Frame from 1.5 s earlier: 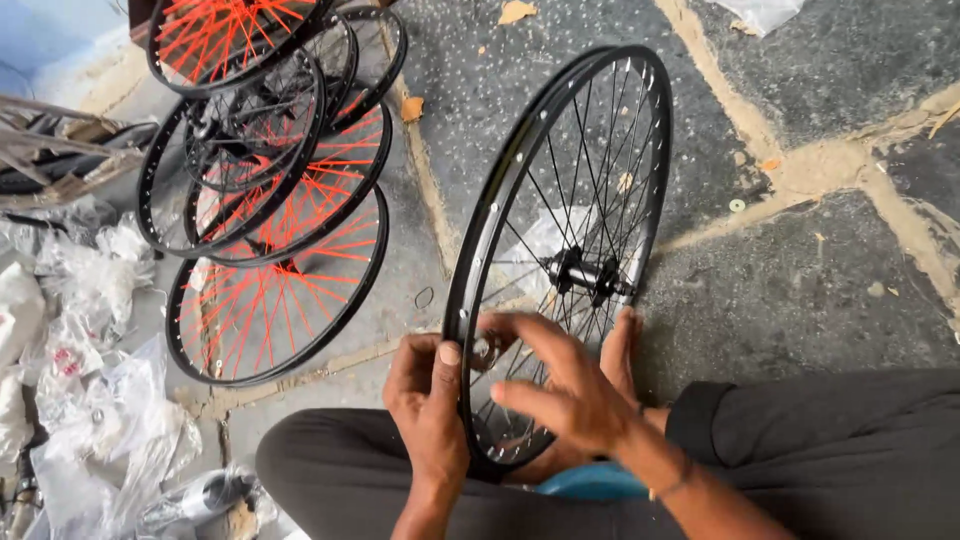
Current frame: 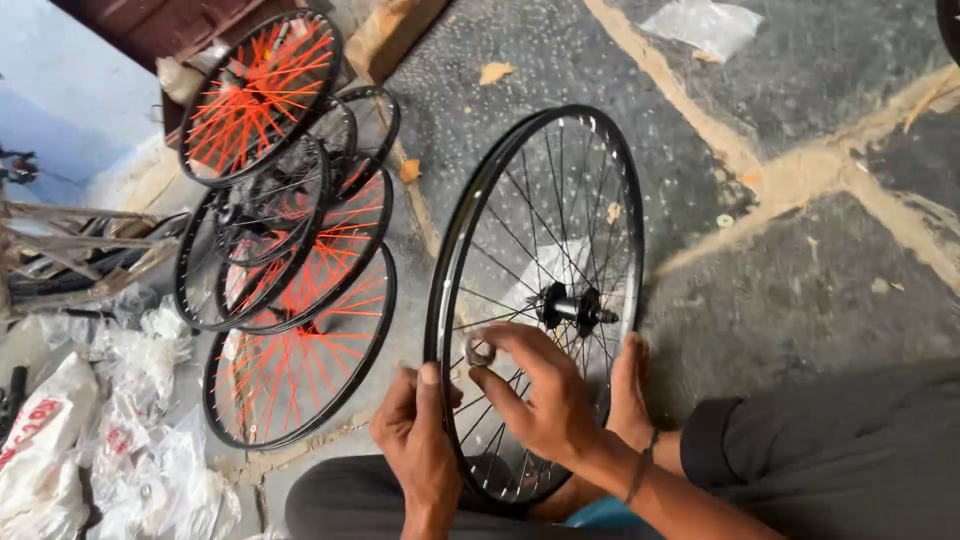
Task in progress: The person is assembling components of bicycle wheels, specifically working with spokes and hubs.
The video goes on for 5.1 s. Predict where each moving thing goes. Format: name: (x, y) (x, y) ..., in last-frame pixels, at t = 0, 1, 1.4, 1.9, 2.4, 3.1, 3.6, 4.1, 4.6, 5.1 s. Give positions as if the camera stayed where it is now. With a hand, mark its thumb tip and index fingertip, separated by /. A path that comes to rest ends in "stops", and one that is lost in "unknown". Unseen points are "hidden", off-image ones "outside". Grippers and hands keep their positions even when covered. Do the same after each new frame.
round metal spoke wrench: (480, 351) (463, 356) (470, 362) (468, 362) (483, 345) (467, 358) (465, 362) (469, 359) (495, 371) (483, 381)
left hand: (426, 369)/(443, 401) (433, 361)/(454, 360) (444, 364)/(454, 352) (442, 368)/(460, 368) (427, 361)/(438, 347) (439, 369)/(453, 359) (438, 365)/(447, 370) (437, 364)/(451, 366) (455, 379)/(451, 387) (459, 381)/(471, 386)
right hand: (481, 373)/(483, 334) (457, 387)/(468, 373) (464, 372)/(471, 347) (463, 389)/(474, 365) (478, 366)/(478, 331) (468, 381)/(478, 345) (462, 388)/(456, 342) (465, 390)/(467, 356) (505, 401)/(497, 363) (482, 397)/(488, 368)

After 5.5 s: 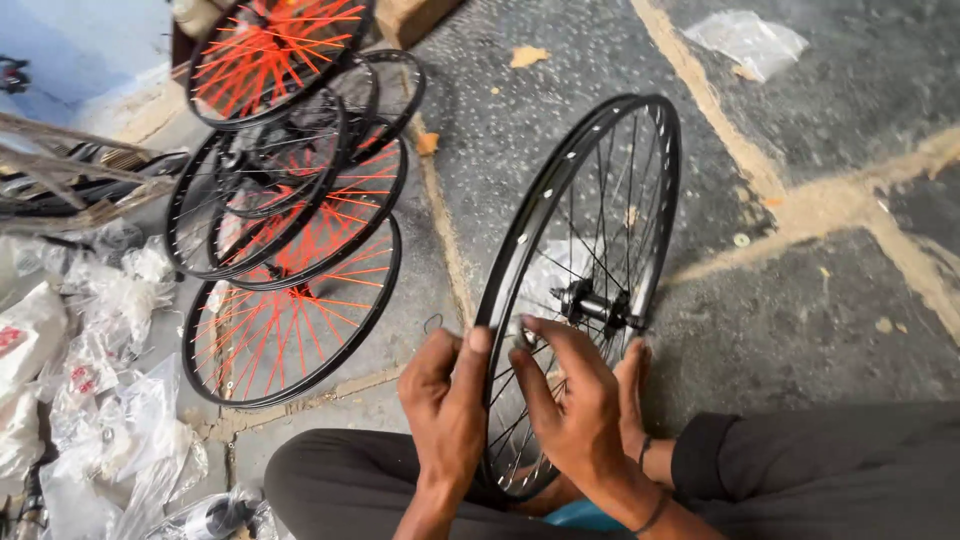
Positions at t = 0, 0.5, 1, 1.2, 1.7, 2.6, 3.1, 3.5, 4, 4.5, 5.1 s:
black-spoked bicycle wheel: (585, 300) (584, 288) (581, 293) (583, 287) (579, 298) (580, 284) (578, 285) (578, 286) (568, 291) stops
round metal spoke wrench: (523, 333) (499, 360) (521, 353) (546, 341) (503, 375) (501, 359) (497, 357) (493, 358) (486, 354) (502, 349) (473, 374)
left hand: (476, 334)/(464, 381) (472, 366)/(470, 365) (435, 319)/(469, 335) (473, 337)/(479, 375) (471, 368)/(483, 378) (466, 350)/(483, 358) (467, 353)/(482, 379) (458, 354)/(474, 377) (447, 349)/(452, 355) (448, 349)/(459, 355) (439, 369)/(442, 369)
right hand: (518, 359)/(529, 320) (489, 394)/(486, 348) (516, 373)/(526, 354) (541, 356)/(551, 328) (497, 410)/(486, 373) (505, 360)/(511, 350) (518, 359)/(519, 316) (495, 368)/(505, 344) (483, 371)/(514, 371) (512, 348)/(520, 330) (489, 403)/(470, 355)

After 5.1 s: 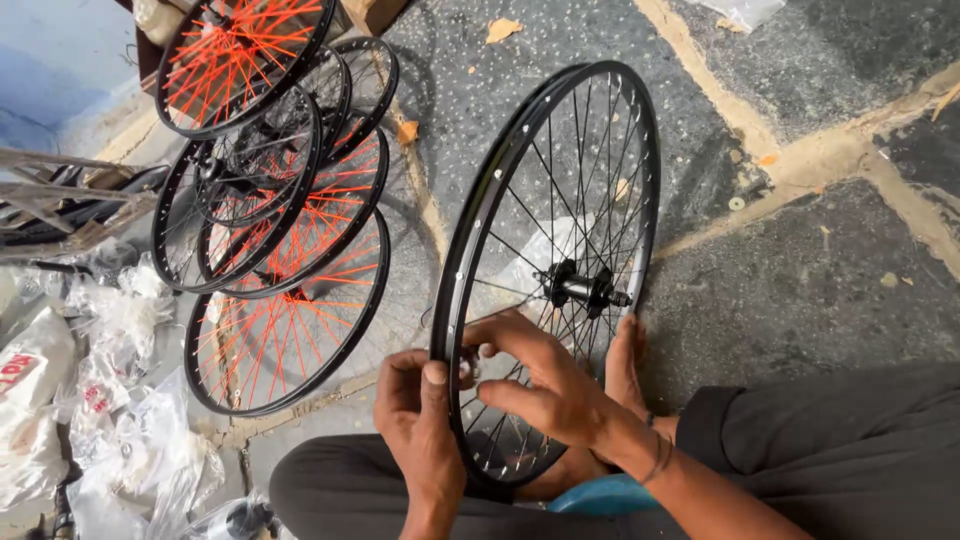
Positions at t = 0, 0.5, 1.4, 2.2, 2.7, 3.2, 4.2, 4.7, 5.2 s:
round metal spoke wrench: (468, 366) (477, 338) (478, 362) (485, 338) (487, 348) (473, 350) (490, 359) (517, 336) (504, 348)
left hand: (434, 363)/(438, 363) (439, 358)/(442, 341) (451, 357)/(456, 338) (448, 348)/(448, 334) (459, 351)/(473, 349) (443, 349)/(452, 352) (461, 360)/(470, 365) (467, 351)/(473, 339) (470, 350)/(478, 355)
right hand: (486, 394)/(465, 347) (487, 345)/(480, 320) (479, 363)/(482, 345) (489, 366)/(483, 322) (474, 384)/(484, 353) (473, 377)/(456, 330) (487, 385)/(474, 344) (512, 358)/(525, 322) (500, 382)/(486, 335)

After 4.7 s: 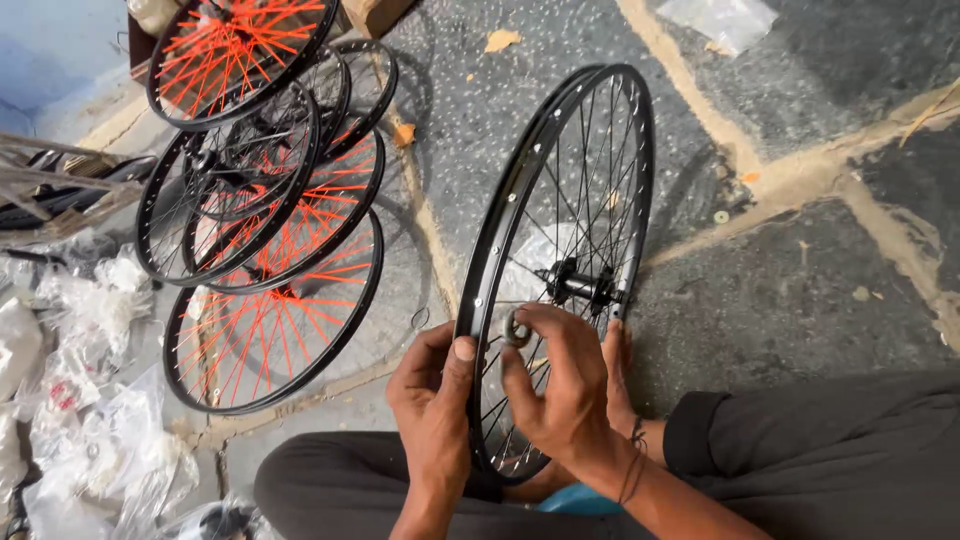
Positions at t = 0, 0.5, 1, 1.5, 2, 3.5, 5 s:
round metal spoke wrench: (516, 328) (503, 340) (499, 356) (510, 319) (492, 365) (482, 367) (488, 326)
left hand: (465, 343)/(470, 331) (467, 342)/(474, 348) (468, 351)/(469, 343) (458, 332)/(456, 379) (462, 365)/(460, 359) (454, 362)/(461, 367) (433, 362)/(458, 387)
right hand: (511, 350)/(525, 315) (500, 374)/(486, 327) (496, 346)/(502, 334) (504, 343)/(514, 311) (489, 361)/(491, 346) (510, 394)/(494, 344) (483, 344)/(487, 314)

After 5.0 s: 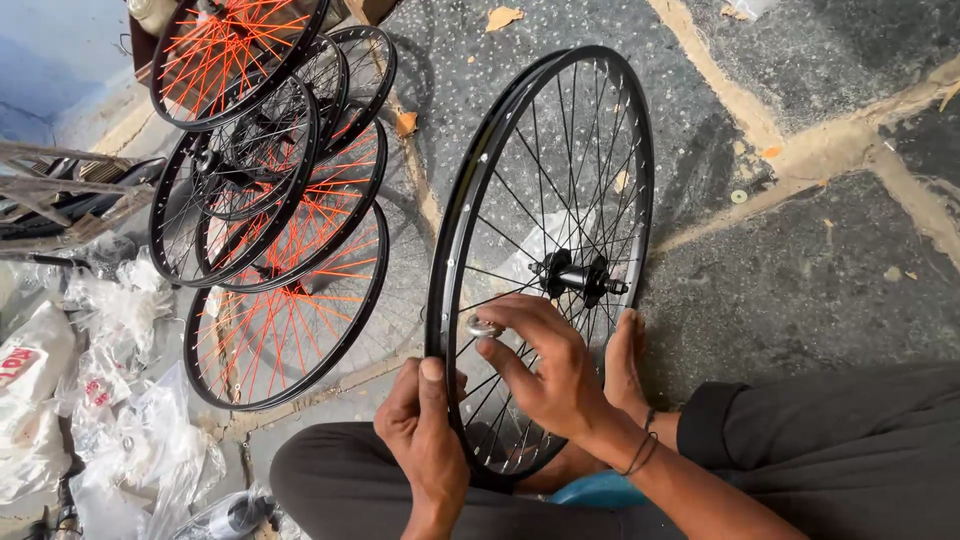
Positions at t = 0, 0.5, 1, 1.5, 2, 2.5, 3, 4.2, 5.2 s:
round metal spoke wrench: (483, 326) (462, 353) (463, 351) (465, 354) (465, 333) (466, 352) (479, 349) (484, 354) (501, 333)
left hand: (430, 364)/(457, 387) (433, 360)/(443, 356) (435, 360)/(438, 352) (435, 361)/(438, 353) (435, 346)/(438, 337) (438, 358)/(446, 355) (446, 359)/(462, 356) (456, 356)/(471, 351) (447, 313)/(451, 360)
right hand: (479, 345)/(482, 314) (463, 379)/(450, 335) (476, 387)/(458, 323) (464, 349)/(472, 340) (477, 379)/(457, 319) (467, 376)/(447, 334) (473, 382)/(477, 356) (490, 355)/(489, 338) (502, 354)/(521, 321)

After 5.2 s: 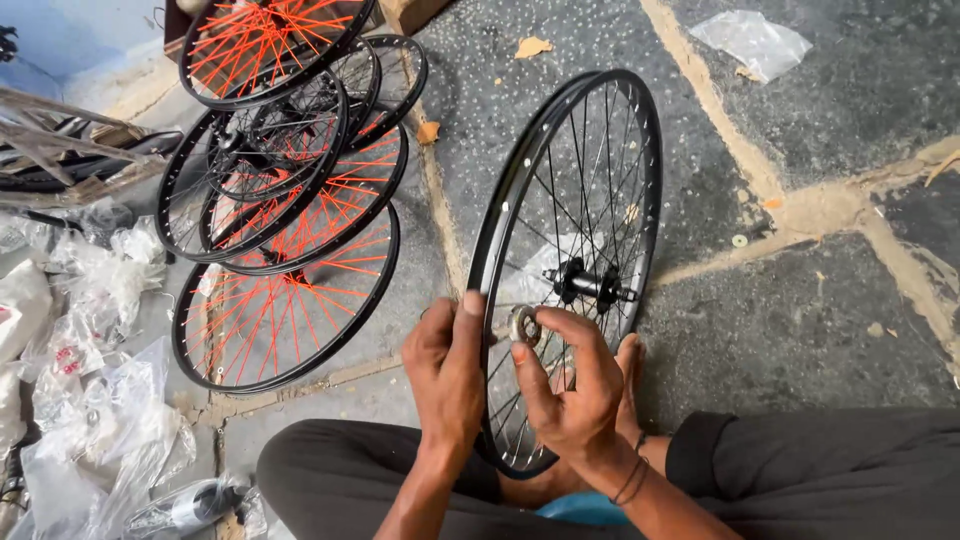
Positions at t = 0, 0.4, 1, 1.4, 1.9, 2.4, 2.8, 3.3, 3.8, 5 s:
round metal spoke wrench: (525, 326) (487, 349) (524, 336) (493, 359) (486, 357) (510, 309) (490, 330) (499, 336) (514, 330) (539, 320)
left hand: (470, 301)/(467, 348) (459, 348)/(469, 350) (439, 295)/(452, 335) (460, 355)/(467, 366) (457, 350)/(463, 347) (464, 320)/(463, 362) (455, 335)/(457, 339) (475, 339)/(484, 335) (418, 291)/(474, 318) (481, 291)/(471, 343)
right hand: (523, 347)/(547, 316) (485, 374)/(471, 336) (521, 356)/(540, 328) (500, 390)/(482, 335) (494, 348)/(496, 345) (507, 332)/(515, 292) (496, 341)/(490, 317) (491, 361)/(511, 359) (509, 353)/(523, 333) (530, 341)/(556, 309)

